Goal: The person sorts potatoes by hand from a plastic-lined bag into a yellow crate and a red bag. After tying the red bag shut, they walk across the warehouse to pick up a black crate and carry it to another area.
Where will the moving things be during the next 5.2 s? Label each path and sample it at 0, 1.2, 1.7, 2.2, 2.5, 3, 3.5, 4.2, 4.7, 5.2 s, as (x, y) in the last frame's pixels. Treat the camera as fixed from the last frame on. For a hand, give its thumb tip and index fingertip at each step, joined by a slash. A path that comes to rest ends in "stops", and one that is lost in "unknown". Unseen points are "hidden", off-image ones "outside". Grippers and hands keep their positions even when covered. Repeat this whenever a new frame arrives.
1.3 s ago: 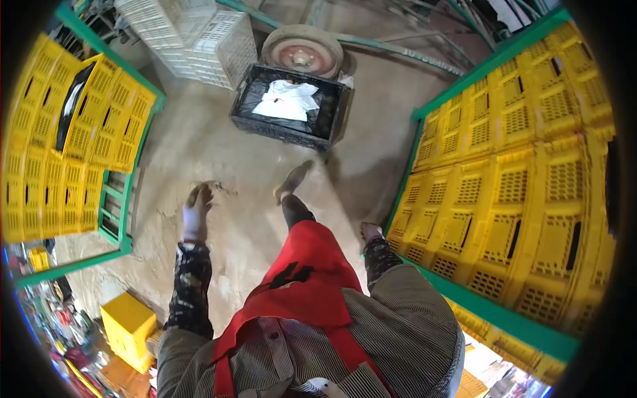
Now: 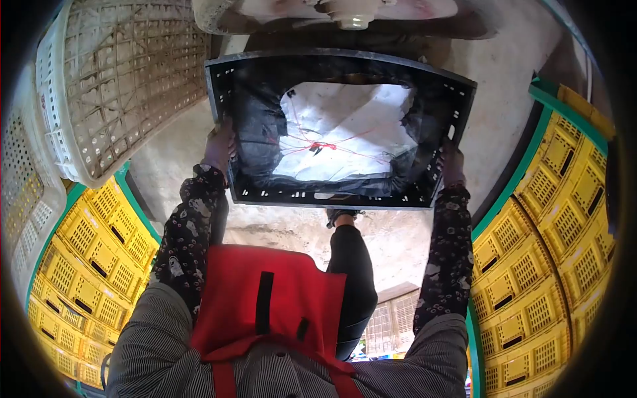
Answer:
black plastic crate with tied liner and white cover: (338, 131) outside hidden hidden outside outside outside outside (516, 397) (531, 381)
left hand: (230, 123)/(228, 138) (165, 347)/(169, 353) unknown
right hand: (445, 138)/(442, 150) (454, 353)/(443, 356) outside outside outside outside outside outside (468, 382)/(467, 382) (498, 363)/(497, 364)

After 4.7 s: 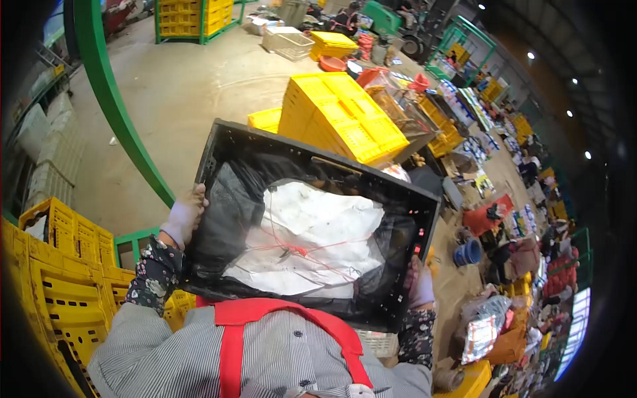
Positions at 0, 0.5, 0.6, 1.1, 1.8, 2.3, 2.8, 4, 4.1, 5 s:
black plastic crate with tied liner and white cover: (310, 229) (258, 156) (255, 146) (232, 101) (214, 53) (215, 28) (256, 10) (366, 23) (373, 24) (405, 41)
left hand: (203, 184)/(204, 203) (155, 164)/(161, 181) (153, 159)/(159, 174) (143, 133)/(148, 145) (148, 70)/(152, 76) (163, 30)/(163, 35) (223, 0)/(222, 4) (354, 13)/(352, 15) (361, 14)/(359, 16) (392, 28)/(391, 30)
right hand: (415, 258)/(412, 267) (356, 142)/(357, 147) (347, 127)/(348, 130) (289, 80)/(287, 86) (252, 41)/(253, 45) (255, 27)/(253, 30) (291, 20)/(289, 22) (385, 36)/(383, 36) (391, 37)/(389, 37) (425, 57)/(424, 56)

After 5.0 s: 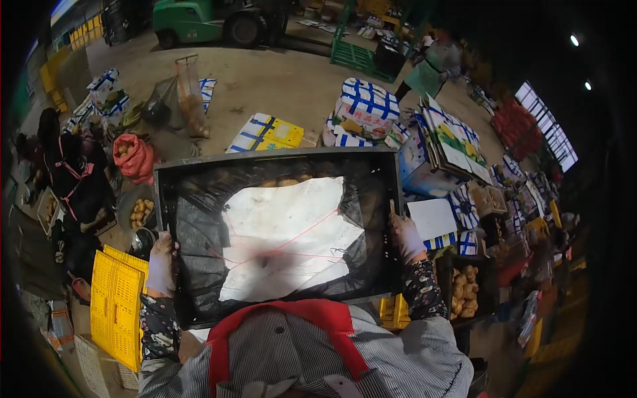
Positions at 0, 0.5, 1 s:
black plastic crate with tied liner and white cover: (283, 235) (265, 97) (285, 45)
left hand: (164, 228)/(172, 238) (188, 100)/(187, 105) (232, 38)/(231, 39)
right hand: (394, 214)/(392, 221) (345, 97)/(346, 104) (338, 57)/(335, 60)

